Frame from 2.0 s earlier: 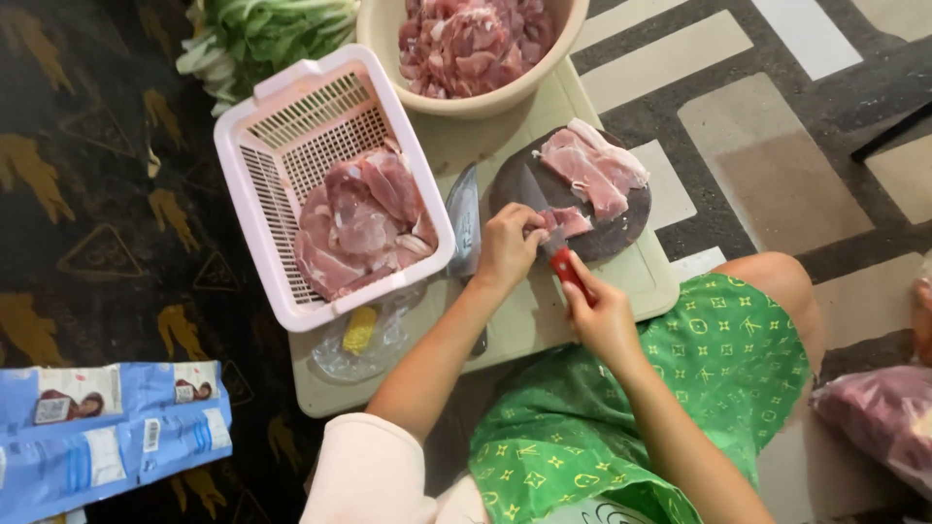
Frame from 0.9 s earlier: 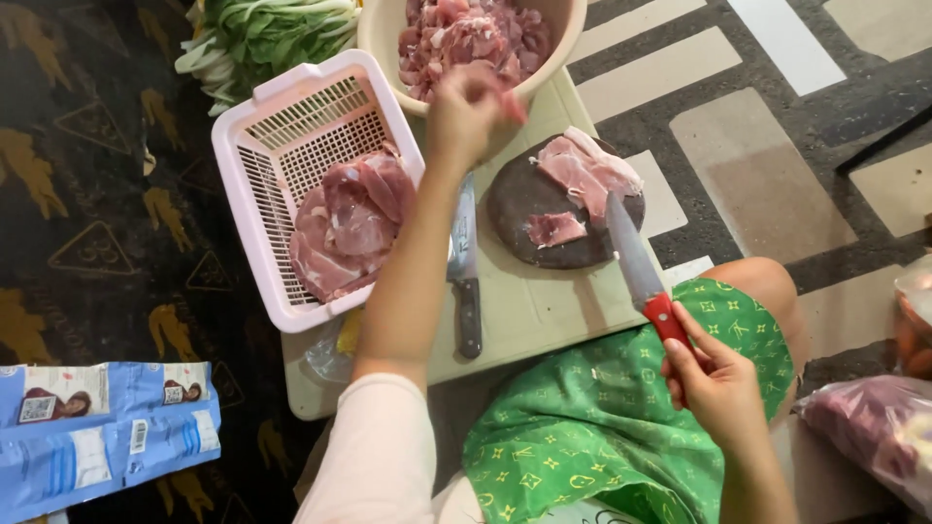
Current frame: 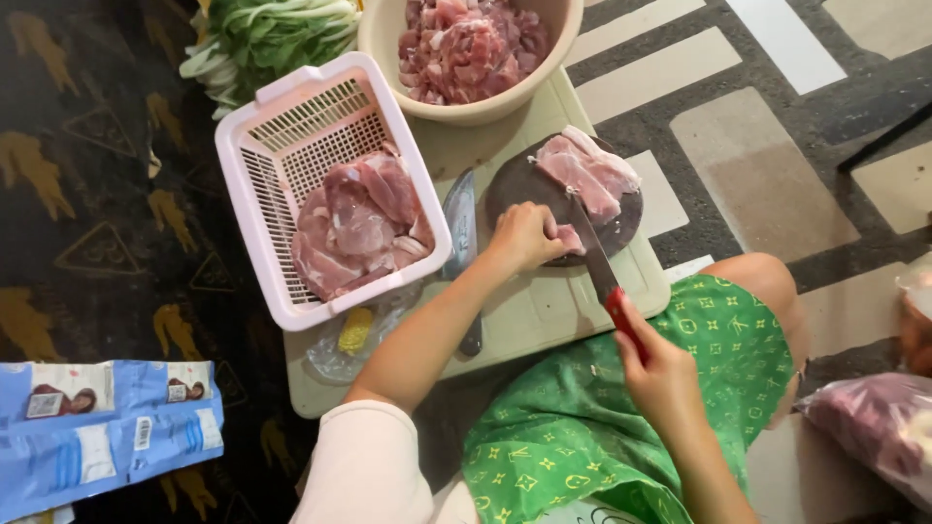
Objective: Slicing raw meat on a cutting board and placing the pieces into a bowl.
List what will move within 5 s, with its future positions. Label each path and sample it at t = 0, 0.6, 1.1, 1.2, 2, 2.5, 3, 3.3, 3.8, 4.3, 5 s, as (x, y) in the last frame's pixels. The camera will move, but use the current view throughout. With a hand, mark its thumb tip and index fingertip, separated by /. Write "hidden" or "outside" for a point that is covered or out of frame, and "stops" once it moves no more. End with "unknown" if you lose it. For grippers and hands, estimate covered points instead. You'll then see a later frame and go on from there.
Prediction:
red-handled knife: (604, 277) (634, 275) (612, 241) (594, 239) (619, 275) (588, 262) (578, 243) (567, 229) (565, 245) (584, 228) (571, 278)
small piece of raw meat: (566, 239) (571, 248) (548, 208) (550, 213) (548, 214) (544, 210) (541, 210) (539, 213) (535, 217) (545, 220) (546, 219)
left hand: (568, 249)/(549, 236) (586, 262)/(572, 253) (546, 215)/(535, 208) (547, 225)/(536, 211) (536, 207)/(530, 215) (536, 217)/(538, 206) (536, 217)/(537, 207) (539, 215)/(539, 207) (535, 212)/(534, 206) (539, 211)/(532, 206) (520, 230)/(528, 226)
right hand: (618, 339)/(625, 298) (646, 339)/(658, 298) (616, 295)/(628, 256) (595, 288)/(601, 250) (638, 334)/(645, 294) (612, 309)/(613, 278) (597, 283)/(596, 253) (582, 266)/(583, 237) (579, 285)/(581, 253) (591, 280)/(599, 243) (588, 345)/(586, 300)

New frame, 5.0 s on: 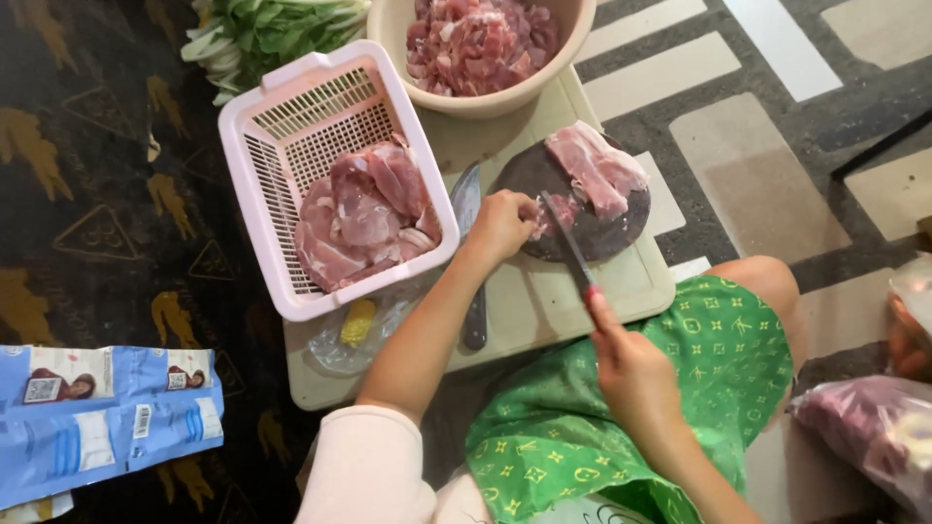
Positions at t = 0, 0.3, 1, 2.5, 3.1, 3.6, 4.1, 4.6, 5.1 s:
red-handled knife: (580, 272) (560, 257) (555, 261) (582, 240) (654, 247) (646, 262) (627, 263) (612, 271) (594, 247)
left hand: (528, 224)/(536, 221) (528, 226)/(531, 222) (524, 208)/(522, 208) (518, 209)/(518, 200) (563, 245)/(568, 235) (510, 86)/(509, 83) (562, 234)/(581, 227) (554, 224)/(552, 212) (546, 212)/(545, 205)
right hand: (595, 340)/(595, 294) (570, 307)/(560, 268) (564, 317)/(562, 278) (587, 305)/(595, 266) (658, 309)/(675, 271) (652, 327)/(669, 283) (635, 324)/(649, 286) (624, 330)/(634, 294) (607, 301)/(605, 267)

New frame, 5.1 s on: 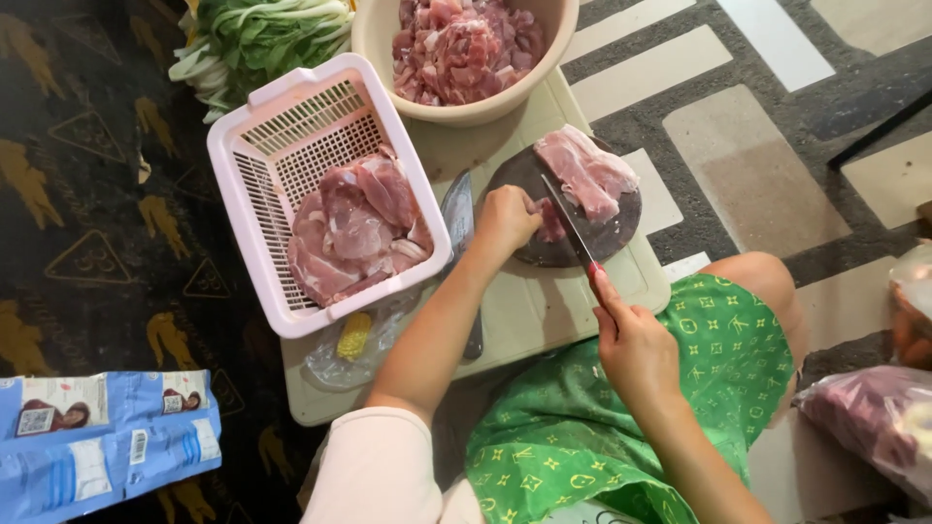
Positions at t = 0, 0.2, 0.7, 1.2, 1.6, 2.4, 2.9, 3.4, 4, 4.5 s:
red-handled knife: (584, 255) (601, 255) (583, 279) (572, 265) (560, 260) (550, 273) (534, 249) (536, 274) (582, 330) (631, 293)
small piece of raw meat: (549, 220) (551, 223) (537, 226) (531, 227) (528, 227) (531, 223) (524, 218) (521, 214) (536, 216) (506, 88)
left hand: (537, 221)/(535, 214) (545, 220)/(554, 208) (536, 235)/(534, 227) (531, 230)/(530, 221) (530, 232)/(530, 222) (529, 227)/(528, 221) (513, 235)/(513, 225) (499, 233)/(500, 223) (543, 229)/(530, 196) (506, 94)/(518, 88)
right hand: (600, 309)/(596, 275) (614, 312)/(623, 276) (610, 331)/(609, 299) (593, 310)/(592, 280) (578, 305)/(577, 274) (565, 317)/(566, 286) (545, 289)/(546, 257) (559, 321)/(557, 288) (624, 376)/(606, 335) (658, 351)/(653, 306)

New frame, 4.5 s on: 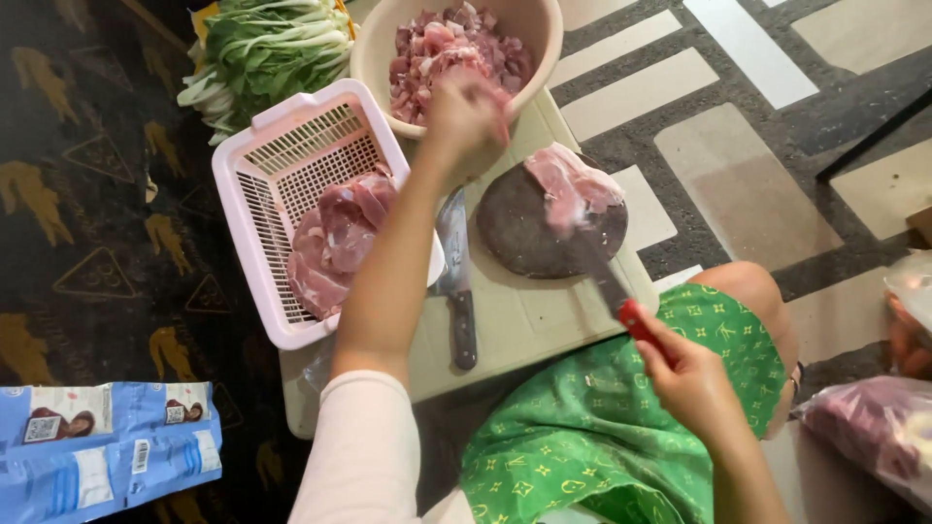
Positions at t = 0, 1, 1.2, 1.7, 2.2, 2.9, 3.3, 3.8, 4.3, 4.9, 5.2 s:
red-handled knife: (615, 294) (596, 248) (587, 242) (575, 214) (573, 226) (601, 259) (633, 285) (624, 275) (589, 274) (582, 287) (568, 293)
fatty slab of raw meat: (572, 183) (563, 206) (561, 205) (558, 202) (563, 190) stops
lean strip of raw meat: hidden hidden hidden hidden (536, 229) (538, 252) (539, 252) (549, 233) (547, 233) (541, 233) (556, 231)
left hand: (492, 107)/(503, 101) (548, 250)/(544, 233) (543, 234)/(537, 214) (539, 240)/(532, 220) (537, 239)/(529, 219) (520, 241)/(515, 238) (534, 243)/(512, 237) (511, 240)/(492, 228) (516, 240)/(510, 244) (457, 104)/(442, 59) (519, 246)/(517, 240)
right hand: (641, 350)/(636, 307) (614, 302)/(613, 263) (609, 293)/(602, 257) (603, 258)/(589, 222) (610, 270)/(590, 236) (617, 315)/(620, 271) (647, 344)/(651, 296) (639, 340)/(652, 297) (611, 326)/(613, 292) (602, 341)/(606, 304) (593, 344)/(591, 312)

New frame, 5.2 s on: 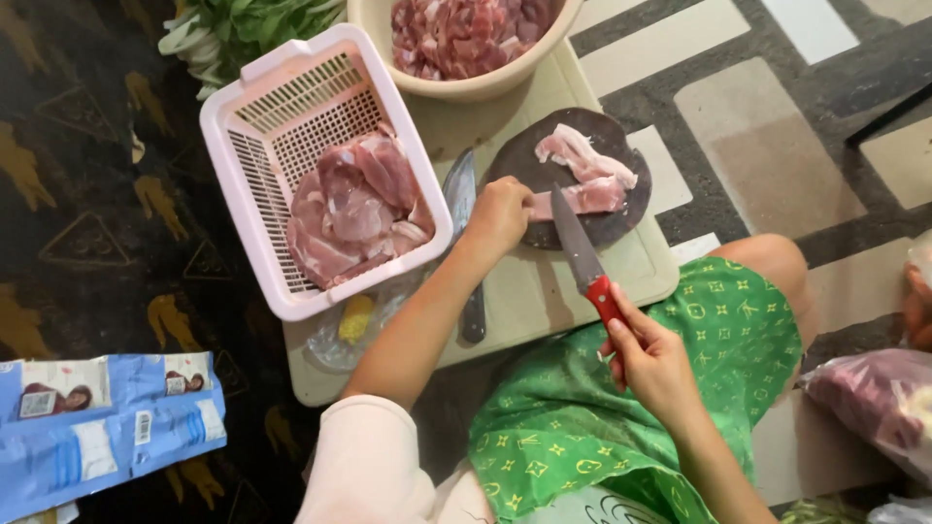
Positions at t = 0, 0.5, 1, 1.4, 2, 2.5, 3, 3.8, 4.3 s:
red-handled knife: (588, 268) (576, 243) (572, 257) (565, 261) (531, 268) (610, 275) (587, 238) (567, 238) (545, 301)
right hand: (613, 322)/(612, 288) (599, 289)/(595, 257) (595, 307)/(593, 275) (587, 312)/(583, 280) (551, 306)/(544, 274) (642, 338)/(639, 293) (608, 290)/(606, 257) (586, 285)/(584, 252) (578, 344)/(564, 305)

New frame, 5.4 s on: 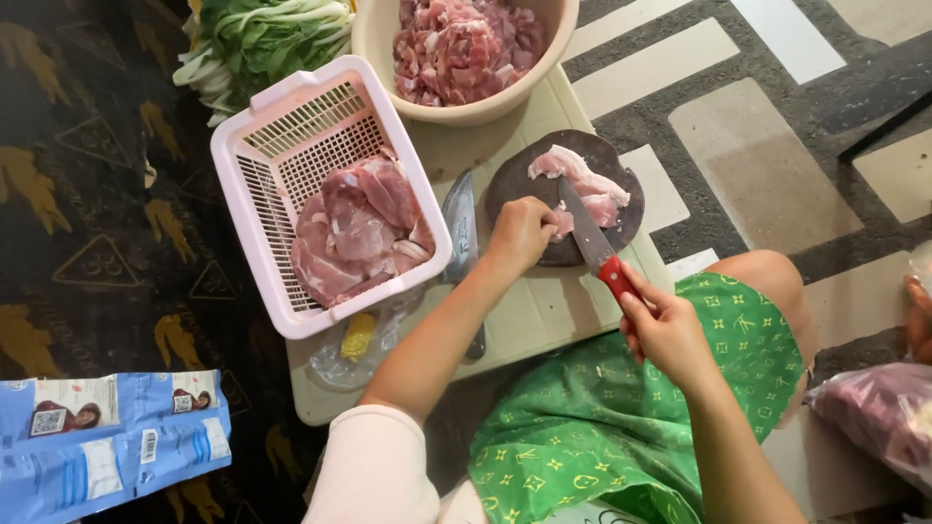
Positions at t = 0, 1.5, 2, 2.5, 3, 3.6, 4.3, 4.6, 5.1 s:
red-handled knife: (600, 253) (571, 267) (547, 254) (609, 286) (586, 263) (619, 319) (671, 314) (669, 309) (648, 303)
lean strip of raw meat: (584, 214) (583, 216) (577, 218) (583, 217) (585, 216) (585, 216) (585, 216) (593, 208) (552, 222)
left hand: (553, 230)/(556, 223) (550, 231)/(548, 226) (558, 245)/(552, 236) (556, 230)/(565, 230) (558, 229)/(560, 230) (537, 247)/(536, 234) (488, 49)/(486, 28) (591, 226)/(577, 234) (539, 222)/(537, 199)
right hand: (625, 298)/(621, 265) (586, 313)/(587, 280) (559, 299)/(559, 264) (636, 347)/(634, 304) (608, 313)/(604, 277) (657, 384)/(652, 335) (696, 384)/(699, 338) (692, 381)/(696, 335) (672, 371)/(673, 324)

